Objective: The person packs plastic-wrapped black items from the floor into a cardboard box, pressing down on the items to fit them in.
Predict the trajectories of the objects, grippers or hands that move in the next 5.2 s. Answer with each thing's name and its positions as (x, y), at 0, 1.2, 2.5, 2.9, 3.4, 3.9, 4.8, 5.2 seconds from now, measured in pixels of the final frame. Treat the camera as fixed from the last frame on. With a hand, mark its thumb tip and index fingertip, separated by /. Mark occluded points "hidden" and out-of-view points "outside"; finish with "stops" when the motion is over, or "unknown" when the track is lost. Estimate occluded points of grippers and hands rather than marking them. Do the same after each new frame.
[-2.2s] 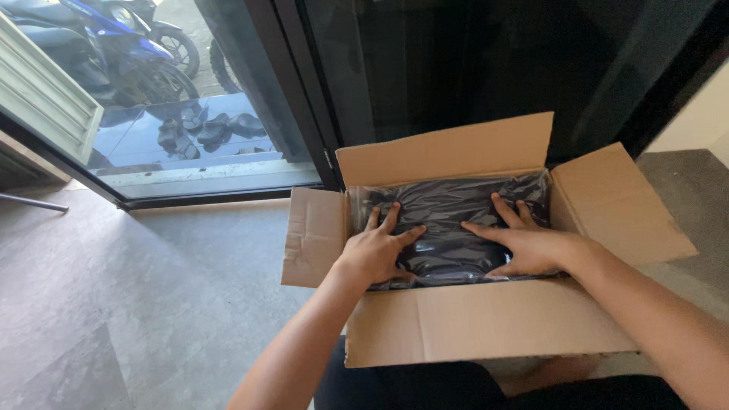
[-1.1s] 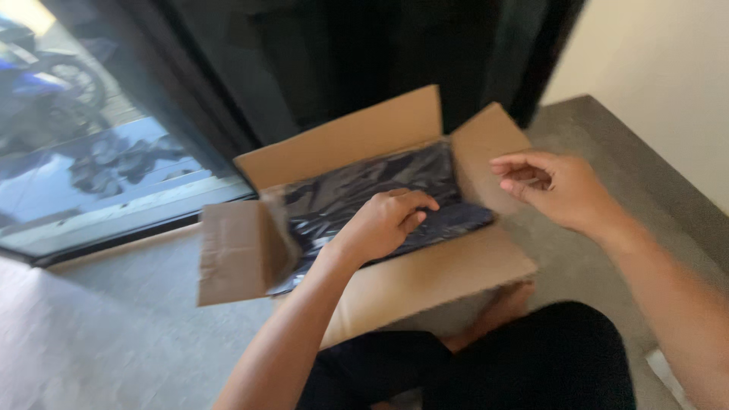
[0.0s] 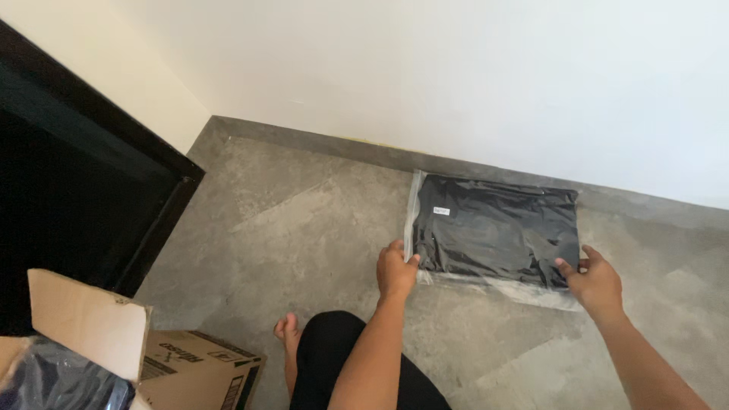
black garment in clear plastic bag: (496, 236) (502, 252) (496, 256) (486, 230) (351, 200) outside outside outside
left hand: (416, 254)/(400, 243) (418, 240)/(425, 242) (409, 239)/(414, 230) (384, 218)/(388, 204) (204, 241)/(191, 194) outside outside outside
right hand: (556, 259)/(586, 246) (569, 249)/(553, 258) (557, 256)/(554, 243) (557, 233)/(561, 213) (444, 176)/(442, 153) (149, 289)/(125, 251) (30, 392)/outside outside

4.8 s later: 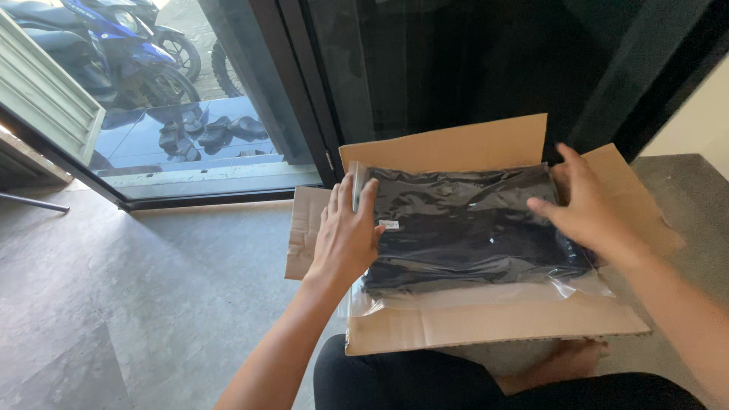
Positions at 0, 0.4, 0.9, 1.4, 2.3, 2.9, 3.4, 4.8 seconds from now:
black garment in clear plastic bag: (467, 231) (453, 234) (447, 231) (444, 236) (450, 232) (448, 230) (447, 226) (506, 208)
left hand: (378, 228)/(372, 183) (406, 280)/(396, 209) (401, 278)/(396, 211) (399, 277)/(397, 212) (399, 278)/(424, 232) (398, 271)/(424, 229) (397, 263)/(396, 240) outside
right hand: (531, 203)/(563, 145) (499, 273)/(472, 221) (490, 278)/(471, 220) (490, 279)/(469, 222) (475, 281)/(444, 239) (497, 266)/(469, 230) (503, 260)/(482, 234) outside

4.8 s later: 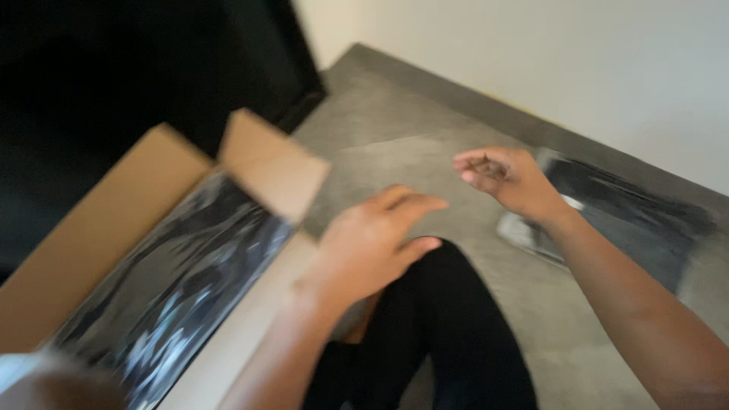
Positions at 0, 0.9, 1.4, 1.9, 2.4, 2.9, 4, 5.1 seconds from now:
black garment in clear plastic bag: (615, 225) (611, 237) (614, 242) (616, 249) (617, 255) (615, 264) (614, 234) (131, 283)
left hand: (433, 243)/(444, 203) (503, 241)/(508, 228) (512, 237)/(515, 218) (518, 244)/(511, 238) (517, 243)/(515, 230) (534, 229)/(532, 235) (509, 190)/(522, 182) (74, 341)/(59, 305)
right hand: (461, 178)/(458, 164) (666, 285)/(689, 283) (691, 283)/(703, 283) (674, 300)/(686, 274) (674, 291)/(683, 287) (682, 280)/(672, 278) (692, 256)/(686, 252) (290, 151)/(272, 114)

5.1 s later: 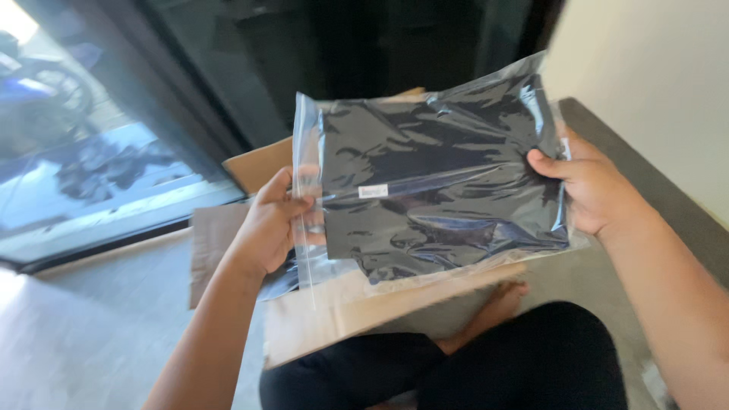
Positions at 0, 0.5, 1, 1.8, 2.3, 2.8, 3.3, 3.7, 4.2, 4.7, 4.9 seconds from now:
black garment in clear plastic bag: (433, 188) (381, 211) (374, 215) (371, 217) (370, 218) (369, 227) (376, 222) (371, 222) (364, 214) (365, 203) (365, 203)
left hand: (311, 205)/(317, 176) (274, 246)/(257, 199) (335, 249)/(331, 203) (335, 268)/(336, 217) (336, 270)/(346, 214) (337, 272)/(357, 225) (338, 272)/(355, 225) (342, 270)/(355, 226) (342, 261)/(353, 216) (539, 266)/(554, 227) (701, 320)/(723, 289)
right hand: (530, 159)/(528, 123) (433, 173)/(435, 144) (398, 221)/(380, 175) (389, 238)/(373, 192) (395, 251)/(361, 204) (400, 256)/(363, 221) (417, 244)/(381, 195) (414, 239)/(381, 197) (420, 240)/(393, 213) (599, 226)/(596, 218) (696, 295)/(690, 280)

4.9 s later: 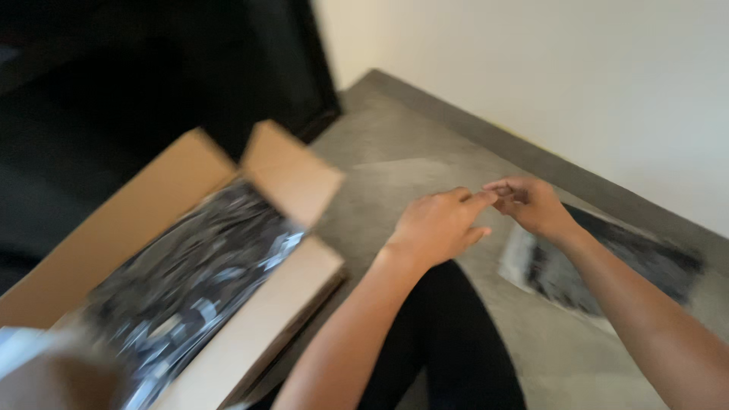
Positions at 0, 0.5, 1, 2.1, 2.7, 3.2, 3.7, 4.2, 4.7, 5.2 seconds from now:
black garment in clear plastic bag: (604, 264) (603, 272) (610, 281) (611, 296) (604, 291) (609, 284) (602, 289) (603, 288) (600, 284) (598, 285)
left hand: (484, 229)/(489, 196) (520, 269)/(498, 251) (524, 270)/(527, 263) (529, 227)/(541, 240) (528, 246)/(531, 242) (538, 243)/(544, 245) (531, 248)/(530, 243) (528, 247)/(524, 244) (517, 251)/(513, 250) (507, 253)/(505, 253)
right hand: (491, 202)/(486, 191) (656, 315)/(692, 314) (675, 329)/(682, 315) (674, 320)/(667, 315) (667, 309)/(673, 307) (562, 222)/(562, 192) (553, 226)/(556, 223) (553, 212)/(562, 214) (557, 205)/(566, 206) (564, 199)/(561, 198)

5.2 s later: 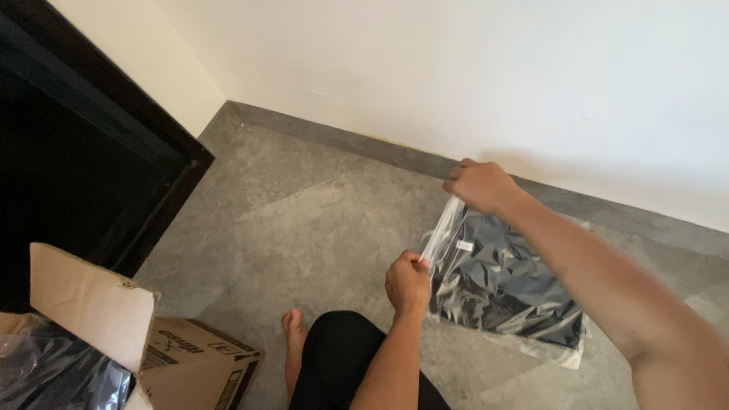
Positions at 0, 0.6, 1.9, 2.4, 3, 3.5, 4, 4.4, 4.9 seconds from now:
black garment in clear plastic bag: (509, 282) (508, 286) (519, 274) (519, 277) (521, 284) (515, 282) (510, 278) (503, 282) (524, 287)
left hand: (423, 265)/(422, 264) (423, 272)/(421, 269) (444, 263)/(437, 256) (439, 235)/(444, 244) (454, 255)/(453, 255) (451, 264)/(444, 249) (445, 258)/(437, 249) (417, 240)/(421, 252) (445, 248)/(443, 247)
right hand: (460, 194)/(457, 192) (443, 227)/(446, 222) (586, 288)/(621, 285) (590, 285)/(602, 273) (585, 273)/(569, 275) (583, 279)/(578, 276) (586, 261)/(577, 263) (572, 253)/(599, 261) (588, 271)/(588, 250)

